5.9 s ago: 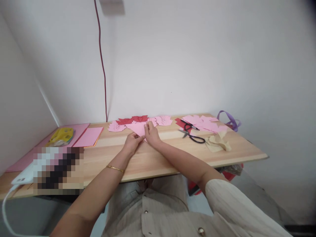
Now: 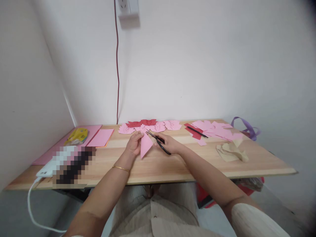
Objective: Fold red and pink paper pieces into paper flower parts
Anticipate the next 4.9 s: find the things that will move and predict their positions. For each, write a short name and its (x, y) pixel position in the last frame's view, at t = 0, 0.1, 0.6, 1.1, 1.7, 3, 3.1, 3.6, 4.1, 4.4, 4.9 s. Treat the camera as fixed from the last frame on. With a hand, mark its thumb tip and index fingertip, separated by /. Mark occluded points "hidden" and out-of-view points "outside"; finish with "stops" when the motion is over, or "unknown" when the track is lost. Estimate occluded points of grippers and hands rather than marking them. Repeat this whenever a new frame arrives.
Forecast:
folded pink paper piece: (146, 144) (146, 145) (147, 146) (147, 146) (147, 147) (137, 131) (137, 132) (141, 132) (146, 136) stops
black scissors: (159, 142) (158, 142) (157, 143) (157, 143) (157, 143) (204, 135) stops
left hand: (145, 135)/(143, 134) (145, 135)/(143, 135) (149, 136)/(146, 136) (149, 136)/(147, 136) (149, 137)/(147, 137) (129, 128)/(127, 127) (130, 128)/(127, 127) (134, 128)/(131, 128) (142, 131)/(140, 132) (150, 136)/(146, 138) (147, 135)/(143, 136)
right hand: (155, 144)/(151, 137) (153, 145)/(150, 139) (155, 144)/(150, 141) stops

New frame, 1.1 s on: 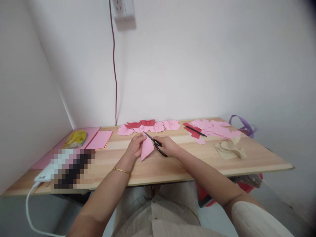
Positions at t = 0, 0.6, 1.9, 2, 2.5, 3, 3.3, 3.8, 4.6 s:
folded pink paper piece: (147, 147) (147, 148) (136, 132) (136, 134) (140, 134) (145, 137) stops
black scissors: (156, 144) (156, 144) (203, 135) stops
left hand: (148, 137)/(146, 137) (148, 139)/(146, 138) (128, 130)/(126, 129) (129, 130)/(126, 129) (133, 130)/(130, 129) (141, 132)/(139, 133) (149, 137)/(145, 139) (147, 136)/(142, 137) (144, 133)/(147, 135)

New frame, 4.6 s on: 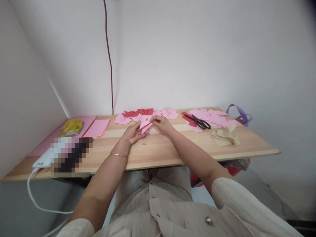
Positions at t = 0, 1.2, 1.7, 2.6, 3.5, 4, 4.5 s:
left hand: (141, 121)/(145, 124) (144, 128)/(144, 127) (147, 128)/(147, 129) (148, 125)/(145, 124) stops

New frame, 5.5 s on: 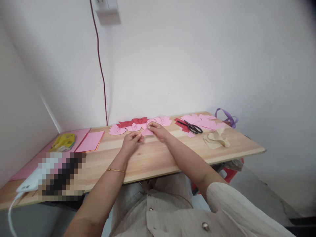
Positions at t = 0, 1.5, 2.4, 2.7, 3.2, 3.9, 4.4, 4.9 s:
folded pink paper piece: (147, 132) (143, 137) (141, 129) (141, 130) (139, 133) (138, 130) stops
right hand: (148, 128)/(149, 128) (147, 133)/(151, 134) (145, 134)/(145, 132) (144, 133)/(146, 134) (143, 132)/(144, 132) (143, 132)/(145, 134) (143, 133)/(145, 134) (142, 135)/(144, 137)

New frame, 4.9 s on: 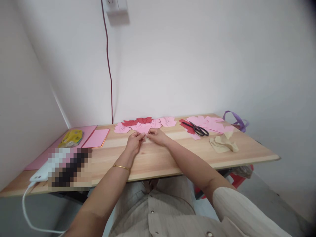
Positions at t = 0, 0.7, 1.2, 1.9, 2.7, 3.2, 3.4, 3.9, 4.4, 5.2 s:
folded pink paper piece: (143, 129) (143, 129) (145, 129) (143, 128) (141, 129) (145, 131) (145, 132) (146, 133) (146, 136) (143, 131)
left hand: (146, 133)/(142, 136) (136, 128)/(134, 130) (150, 134)/(149, 133) (146, 133)/(143, 133) (146, 134)/(143, 134) (143, 132)/(140, 133) (142, 131)/(140, 132) (142, 132)/(141, 133) (145, 133)/(144, 135) (137, 130)/(136, 131)
right hand: (145, 135)/(148, 136) (145, 135)/(147, 136) (147, 137)/(148, 136) (146, 132)/(148, 133) (147, 131)/(149, 132) (149, 131)/(150, 130) (150, 130)/(151, 131) (150, 131)/(150, 131) (148, 134)/(148, 136) (158, 130)/(158, 131)

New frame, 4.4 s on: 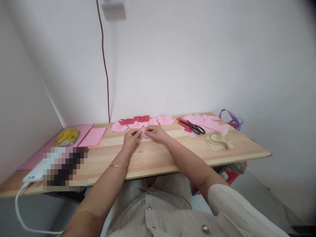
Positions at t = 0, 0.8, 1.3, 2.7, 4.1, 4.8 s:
folded pink paper piece: (143, 134) (140, 130) (145, 137) (146, 135) (140, 128) (138, 129)
left hand: (143, 132)/(141, 134) (135, 128)/(133, 130) (142, 131)/(140, 133) stops
right hand: (146, 133)/(146, 134) (156, 128)/(155, 129) (145, 133)/(147, 136) (147, 129)/(148, 129) (145, 131)/(148, 132) (145, 131)/(146, 130)

